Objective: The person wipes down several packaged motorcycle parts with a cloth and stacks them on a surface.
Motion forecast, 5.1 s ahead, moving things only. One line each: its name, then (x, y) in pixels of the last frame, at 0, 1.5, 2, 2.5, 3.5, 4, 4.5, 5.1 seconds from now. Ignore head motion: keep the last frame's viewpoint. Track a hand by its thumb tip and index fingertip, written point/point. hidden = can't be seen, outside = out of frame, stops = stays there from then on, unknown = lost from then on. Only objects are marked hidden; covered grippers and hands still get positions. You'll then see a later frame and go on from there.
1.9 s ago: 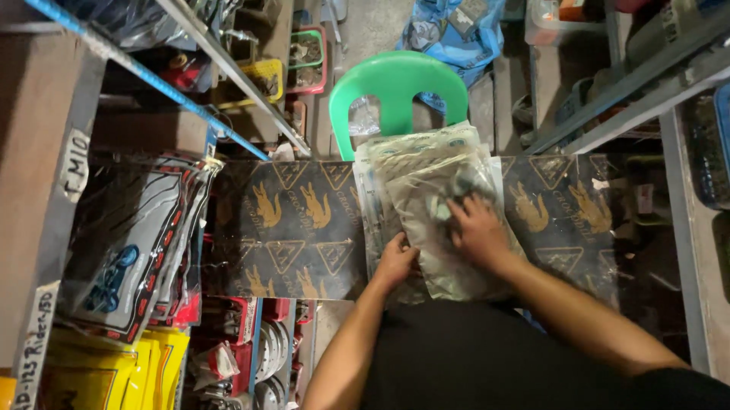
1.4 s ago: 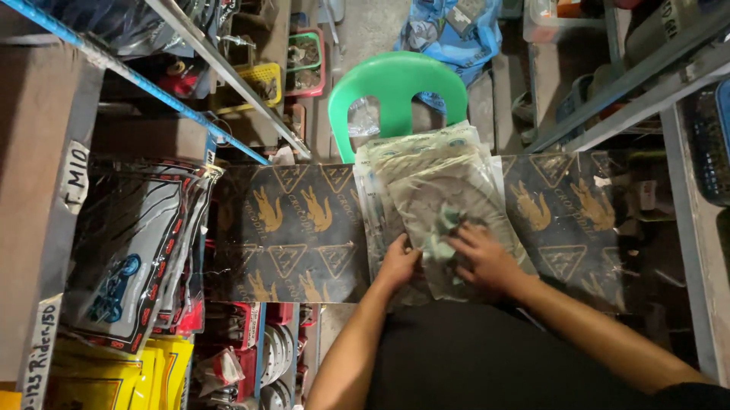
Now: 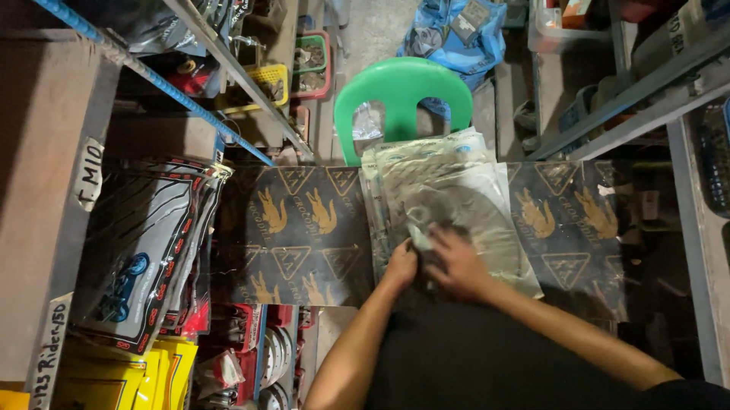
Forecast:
light blue-green wiping cloth: (422, 231) (465, 186) (449, 184) (435, 190) (494, 203) (469, 227) (413, 254) (445, 211)
translucent Yamaha part packet: (465, 237) (463, 238) (462, 243) (460, 238) (451, 241) (451, 243) (451, 236) (456, 234)
left hand: (416, 243)/(422, 237) (426, 248)/(426, 247) (428, 254)/(426, 251) (425, 251)/(424, 247) (420, 254)/(419, 252) (415, 252)/(416, 253) (410, 254)/(413, 250) (423, 245)/(420, 243)
right hand: (429, 271)/(425, 240) (449, 228)/(446, 197) (455, 207)/(453, 179) (434, 229)/(424, 198) (473, 254)/(475, 222) (463, 263)/(457, 232) (431, 277)/(421, 249) (450, 240)/(443, 212)

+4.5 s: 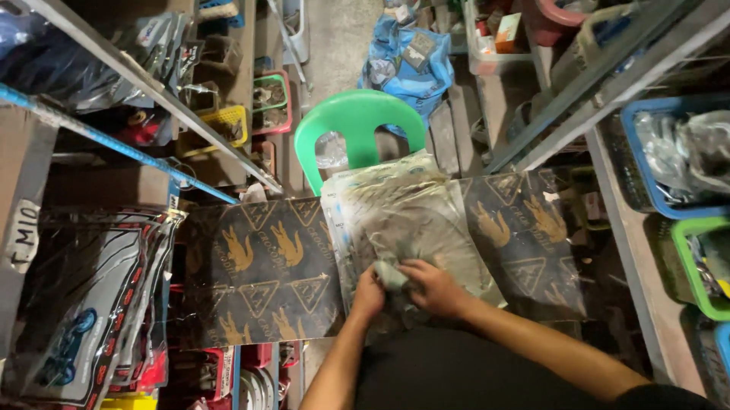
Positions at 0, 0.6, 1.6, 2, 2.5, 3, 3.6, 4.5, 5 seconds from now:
light blue-green wiping cloth: (391, 274) (421, 229) (421, 249) (442, 237) (459, 268) (459, 198) (388, 238) (424, 256) (415, 268)
translucent Yamaha part packet: (428, 253) (433, 251) (440, 242) (440, 248) (439, 251) (444, 250) (444, 248) (444, 243) (436, 248)
left hand: (391, 274)/(394, 270) (402, 265)/(400, 262) (404, 267)/(400, 263) (402, 267)/(402, 267) (403, 269)/(401, 263) (404, 265)/(404, 258) (401, 276)/(405, 268) (404, 267)/(400, 257) (398, 276)/(398, 267)
right hand: (412, 296)/(399, 269) (428, 257)/(418, 230) (426, 267)/(415, 260) (444, 266)/(436, 241) (478, 300)/(458, 266) (460, 233)/(449, 205) (403, 258)/(387, 247) (428, 273)/(421, 265) (420, 290)/(417, 268)

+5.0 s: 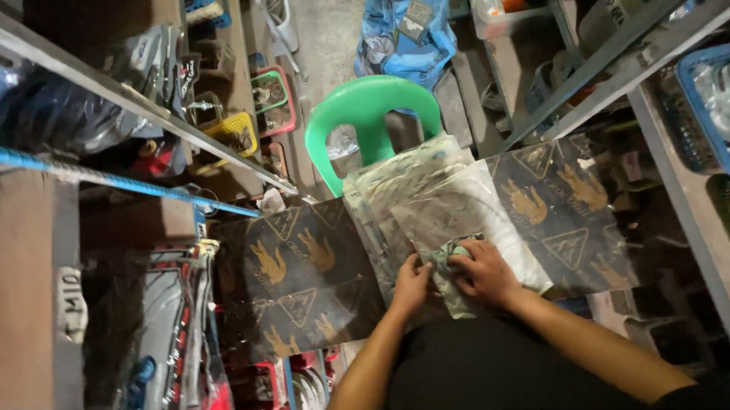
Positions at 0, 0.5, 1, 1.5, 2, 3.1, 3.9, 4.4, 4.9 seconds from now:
light blue-green wiping cloth: (449, 257) (453, 257) (464, 224) (449, 228) (467, 196) (447, 235) (438, 216) (424, 227) (422, 197)
right hand: (458, 279)/(452, 258) (460, 277)/(457, 257) (470, 247)/(468, 229) (455, 252)/(445, 234) (472, 223)/(463, 199) (459, 260)/(443, 240) (451, 241)/(439, 220) (435, 239)/(419, 231) (428, 213)/(411, 201)

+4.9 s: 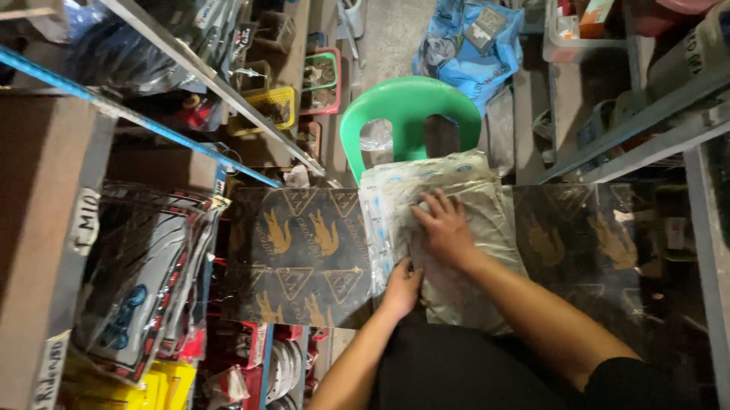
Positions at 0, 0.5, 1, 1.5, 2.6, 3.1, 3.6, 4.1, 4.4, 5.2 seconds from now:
light blue-green wiping cloth: (424, 208) (480, 214) (430, 278) (477, 246) (478, 222) (462, 265) (496, 264) (423, 285) (379, 274) (116, 213)
translucent Yamaha part packet: (465, 260) (462, 259) (470, 257) (464, 254) (474, 261) (473, 251) (445, 257) (339, 269) (255, 287) outside
left hand: (421, 272)/(421, 265) (433, 274)/(424, 263) (418, 260)/(422, 270) (428, 266)/(429, 263) (433, 264)/(434, 263) (433, 278)/(430, 264) (400, 274)/(392, 258) (294, 322)/(284, 295) outside/(183, 395) outside/(38, 389)
right hand: (426, 225)/(413, 210) (477, 240)/(471, 211) (448, 316)/(423, 284) (487, 278)/(479, 246) (479, 251)/(476, 222) (458, 280)/(466, 263) (496, 271)/(483, 255) (417, 271)/(394, 259) (369, 261)/(339, 243) (39, 177)/(45, 177)

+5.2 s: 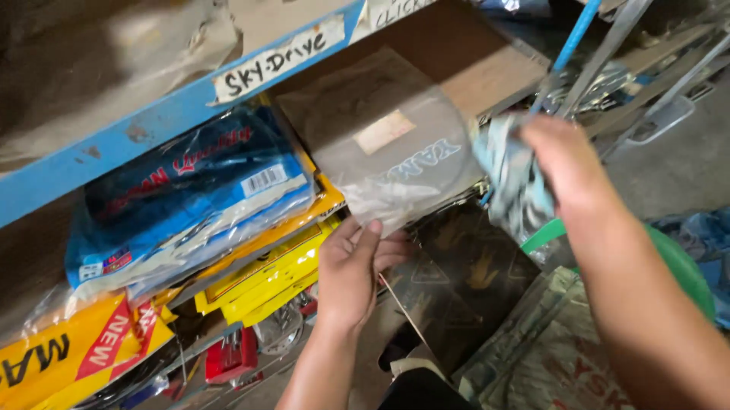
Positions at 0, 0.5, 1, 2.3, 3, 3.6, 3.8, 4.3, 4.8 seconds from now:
light blue-green wiping cloth: (513, 180) (500, 182) (526, 399) (553, 367) (545, 388) (544, 406) (533, 405) (625, 369) (599, 354)
translucent Yamaha part packet: (382, 142) (381, 126) (385, 141) stops
Genuine YSK part packet: (553, 359) (553, 359) (553, 359) outside outside outside outside outside (576, 404)
left hand: (374, 224)/(388, 219) (354, 191)/(369, 191) (504, 345)/(493, 325) (536, 371)/(540, 354) (517, 372)/(524, 358) (526, 381)/(539, 369) (528, 377)/(538, 368) (523, 378)/(535, 364) (518, 377)/(528, 365)
right hand: (524, 134)/(506, 130) (518, 146)/(507, 152) (529, 404)/(525, 386) (545, 379)/(559, 353) (525, 400)/(541, 380) outside/(546, 407) outside/(527, 408) (573, 370)/(603, 356) (589, 379)/(606, 361)

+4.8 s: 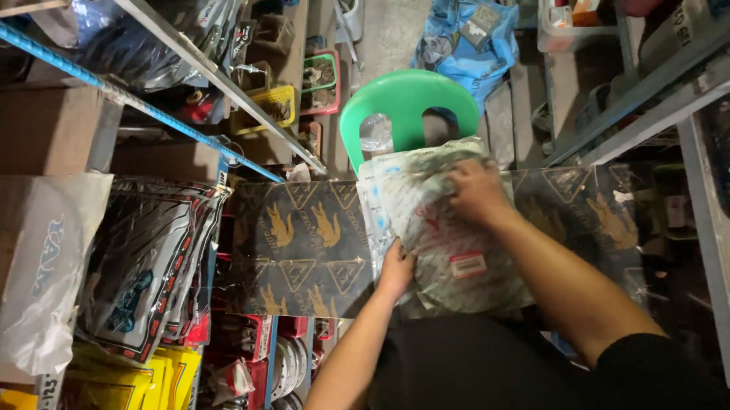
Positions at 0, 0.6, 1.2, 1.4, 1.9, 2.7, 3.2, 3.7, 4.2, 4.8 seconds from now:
light blue-green wiping cloth: (443, 179) (426, 251) (459, 219) (412, 251) (427, 253) (473, 187) (409, 191) (461, 198) (438, 240) (459, 248)
Genuine YSK part packet: (454, 233) (472, 225) (463, 236) (464, 225) (468, 227) (459, 234) (467, 231) (454, 233) (462, 227) (457, 242)
left hand: (414, 256)/(413, 239) (410, 232)/(408, 251) (408, 248)/(410, 252) (404, 250)/(410, 245) (410, 245)/(414, 249) (412, 247)/(410, 241) (411, 254)/(414, 249) (413, 248)/(406, 242) (411, 244)/(406, 239) (406, 254)/(404, 247)
right hand: (453, 202)/(449, 179) (442, 294)/(423, 265) (464, 248)/(461, 214) (436, 305)/(413, 272) (452, 306)/(432, 263) (479, 214)/(482, 180) (414, 230)/(407, 202) (467, 225)/(464, 187) (446, 288)/(438, 249) (460, 291)/(452, 255)

